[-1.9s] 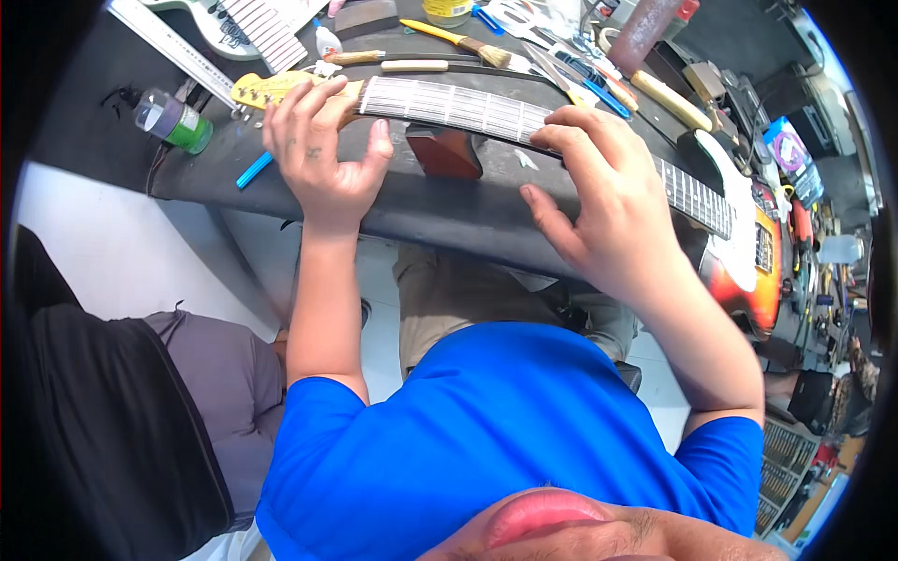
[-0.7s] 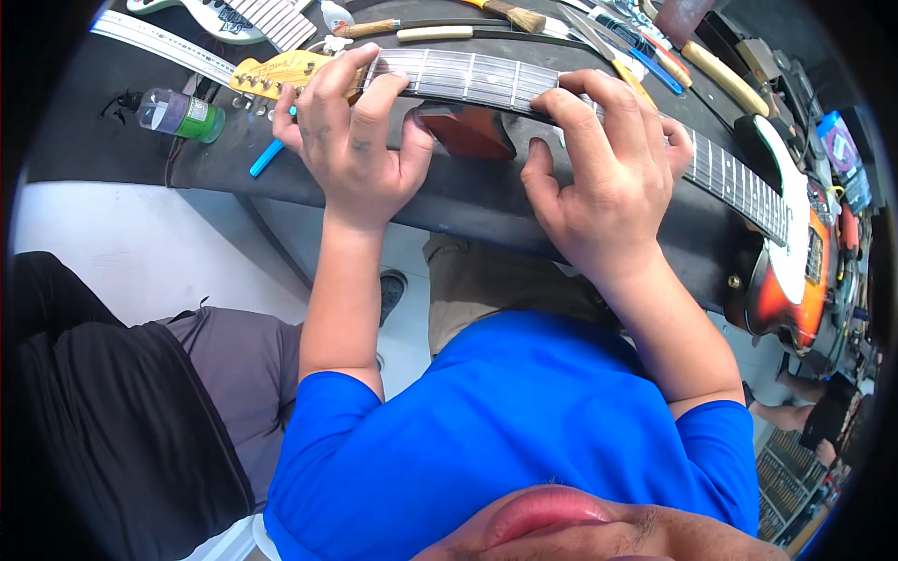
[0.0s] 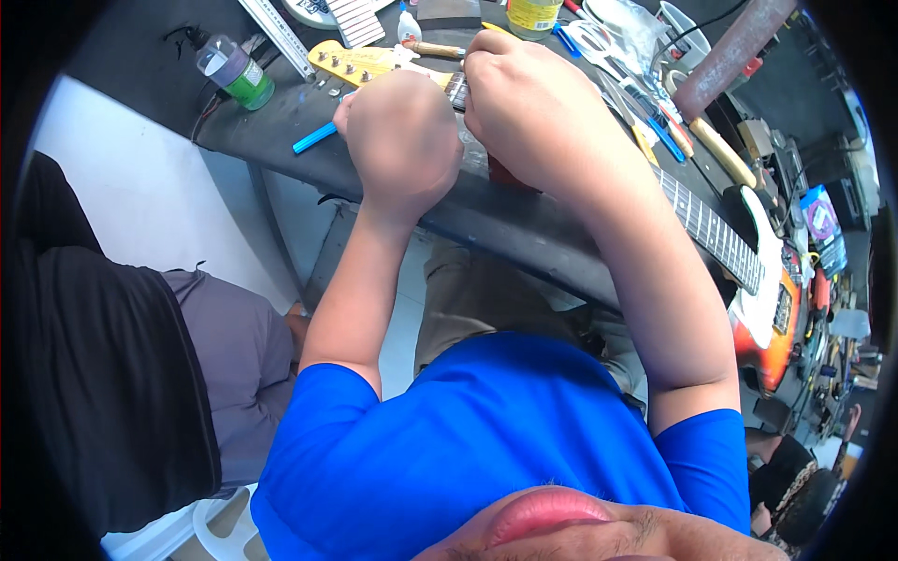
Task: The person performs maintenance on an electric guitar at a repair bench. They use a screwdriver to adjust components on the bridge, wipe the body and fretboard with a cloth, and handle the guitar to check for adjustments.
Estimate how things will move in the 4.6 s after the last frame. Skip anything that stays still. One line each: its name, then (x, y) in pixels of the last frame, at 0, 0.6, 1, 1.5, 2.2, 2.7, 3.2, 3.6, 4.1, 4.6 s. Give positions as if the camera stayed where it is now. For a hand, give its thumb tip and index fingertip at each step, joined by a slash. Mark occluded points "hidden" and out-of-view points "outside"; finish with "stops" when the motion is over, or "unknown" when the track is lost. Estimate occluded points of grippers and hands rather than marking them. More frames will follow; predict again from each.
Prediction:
blue-handled file: (654, 126) (654, 126) (654, 126) (654, 126) (656, 126) (650, 114) (659, 85) (533, 124) (499, 107) (508, 107)
left hand: (444, 121)/(442, 91) (450, 119)/(452, 85) (449, 127)/(460, 85) (436, 133)/(445, 89) (434, 126)/(437, 93) (440, 133)/(441, 91) (462, 141)/(433, 84) (469, 140)/(441, 76) (520, 157)/(415, 60) (524, 164)/(403, 55)
right hand: (484, 93)/(495, 87) (495, 87)/(506, 80) (684, 92)/(685, 94) (677, 114)/(675, 110) (666, 118)/(666, 115) (663, 142)/(671, 137) (681, 113)/(679, 94) (626, 166)/(551, 113) (606, 160)/(528, 107) (609, 165)/(530, 113)

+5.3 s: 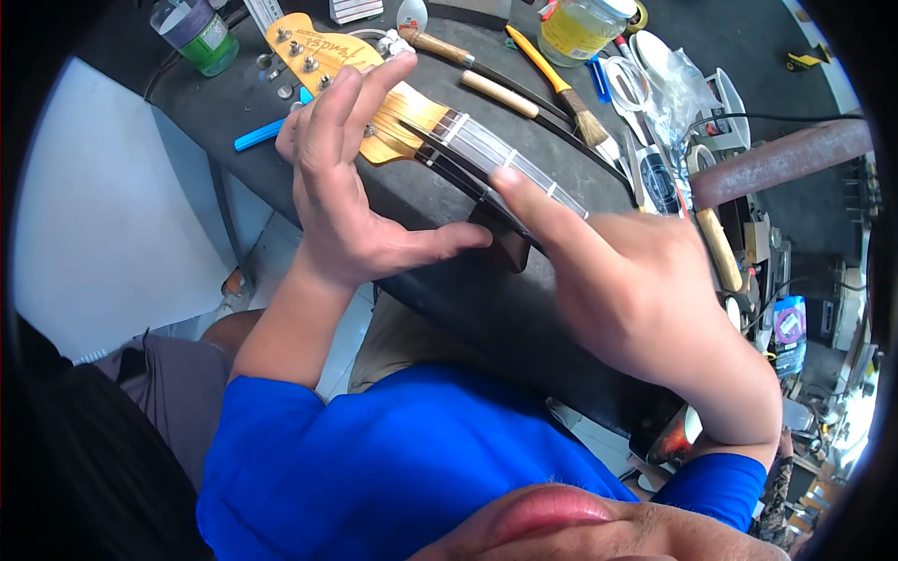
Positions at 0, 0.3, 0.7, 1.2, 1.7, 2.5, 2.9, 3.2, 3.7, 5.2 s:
blue-handled file: (480, 175) (498, 182) (493, 177) (471, 165) (475, 161) (462, 158) (486, 178) (508, 195) (483, 180) (682, 193)
yellow-handled file: (636, 189) (636, 189) (636, 189) (636, 189) (636, 189) (636, 189) (636, 189) (435, 118) (639, 196) (639, 196)
left hand: (487, 233)/(354, 63) (488, 237)/(334, 60) (488, 239)/(321, 65) (482, 235)/(305, 62) (488, 227)/(308, 48) (486, 241)/(312, 52) (479, 234)/(307, 46) (486, 242)/(323, 60) (482, 238)/(314, 55) (412, 141)/(403, 78)
right hand: (586, 257)/(513, 182) (588, 254)/(514, 180) (589, 262)/(521, 186) (587, 254)/(514, 179) (581, 247)/(516, 171) (587, 256)/(506, 174) (597, 272)/(527, 188) (600, 274)/(536, 196) (591, 257)/(517, 177) (703, 405)/(711, 400)

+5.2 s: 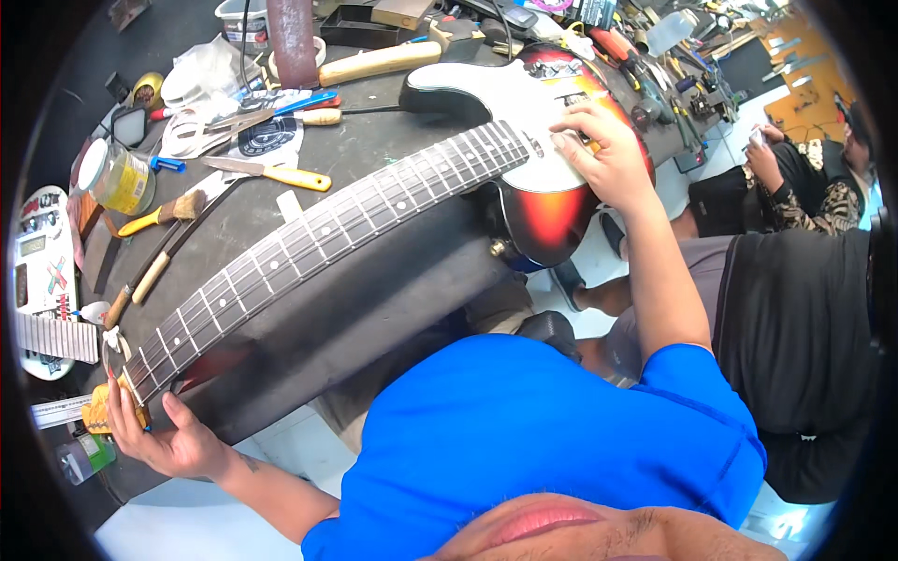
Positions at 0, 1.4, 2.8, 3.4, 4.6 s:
left hand: (158, 389)/(122, 385) (175, 378)/(137, 379) (182, 382)/(150, 378) (185, 385)/(145, 387) (188, 388)/(144, 378)
right hand: (559, 141)/(560, 128) (185, 308)/(180, 291) (259, 353)/(205, 344) (248, 343)/(196, 333) (243, 349)/(189, 334)

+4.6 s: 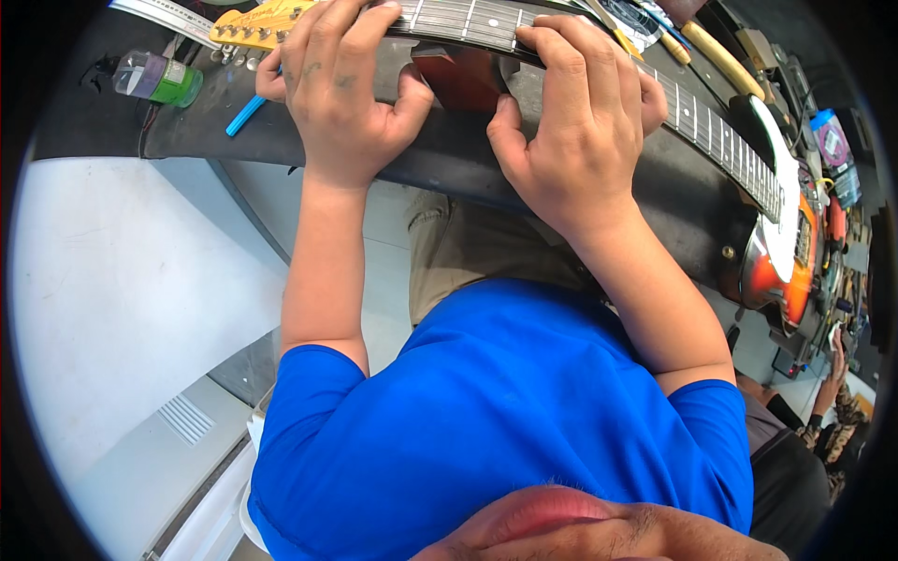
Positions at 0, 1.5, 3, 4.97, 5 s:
yellow-handled file: (617, 32) (617, 32) hidden (408, 40) (402, 39)
left hand: (405, 72)/(393, 11) (341, 45)/(342, 26) (357, 56)/(340, 21) (404, 54)/(323, 13) (406, 54)/(325, 13)
right hand: (514, 99)/(520, 29) (415, 36)/(420, 22) (621, 49)/(644, 45) (537, 63)/(417, 13) (526, 59)/(406, 10)

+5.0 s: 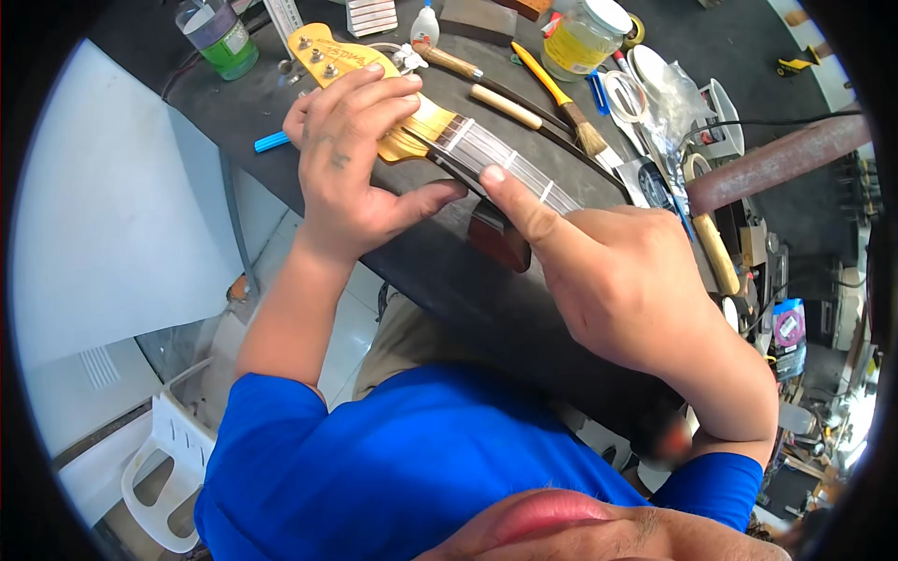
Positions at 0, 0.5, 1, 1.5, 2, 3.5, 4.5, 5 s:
yellow-handled file: (473, 177) (496, 192) (502, 199) (505, 201) (486, 190) (462, 172) (493, 195) (486, 191)
left hand: (467, 189)/(417, 102) (467, 187)/(410, 91) (468, 188)/(411, 94) (467, 191)/(409, 97) (454, 176)/(399, 92) (457, 178)/(403, 93) (460, 185)/(410, 96) (454, 185)/(399, 93)
right hand: (565, 252)/(499, 169) (581, 272)/(525, 197) (590, 278)/(527, 197) (591, 275)/(526, 194) (576, 280)/(515, 196) (567, 268)/(507, 186) (582, 275)/(517, 193) (578, 269)/(512, 188)

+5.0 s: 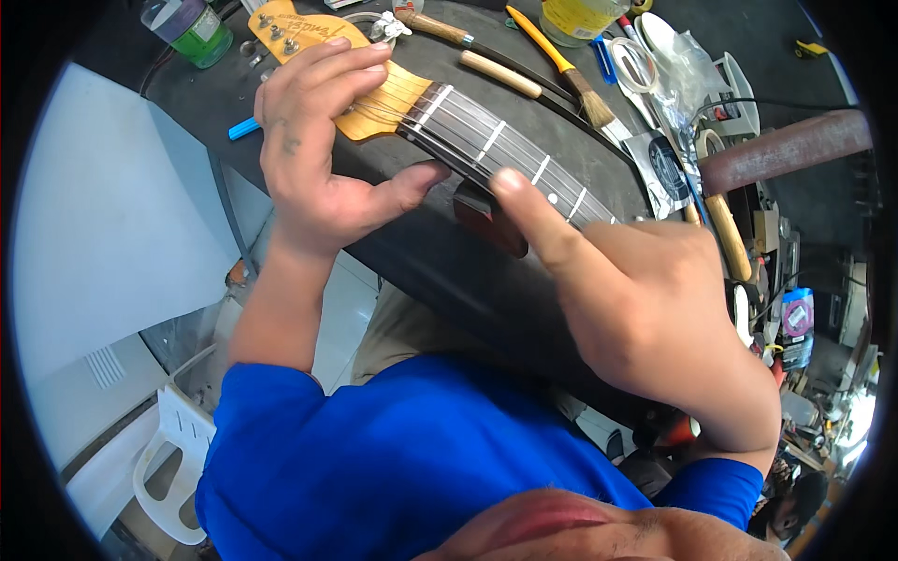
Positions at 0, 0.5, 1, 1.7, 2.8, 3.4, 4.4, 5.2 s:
yellow-handled file: (477, 173) (454, 155) (430, 142) (695, 165) (695, 197) stops
left hand: (442, 165)/(374, 64) (449, 164)/(385, 69) (447, 163)/(381, 65) (461, 178)/(382, 62) (368, 116)/(366, 80) (422, 141)/(417, 108) (434, 130)/(415, 106) (434, 125)/(424, 103)
right hand: (585, 260)/(506, 169) (583, 258)/(505, 165) (571, 245)/(492, 156) (712, 204)/(713, 191) (699, 396)/(715, 396) (673, 325)/(688, 316) (499, 177)/(524, 167) (519, 333)/(579, 281)

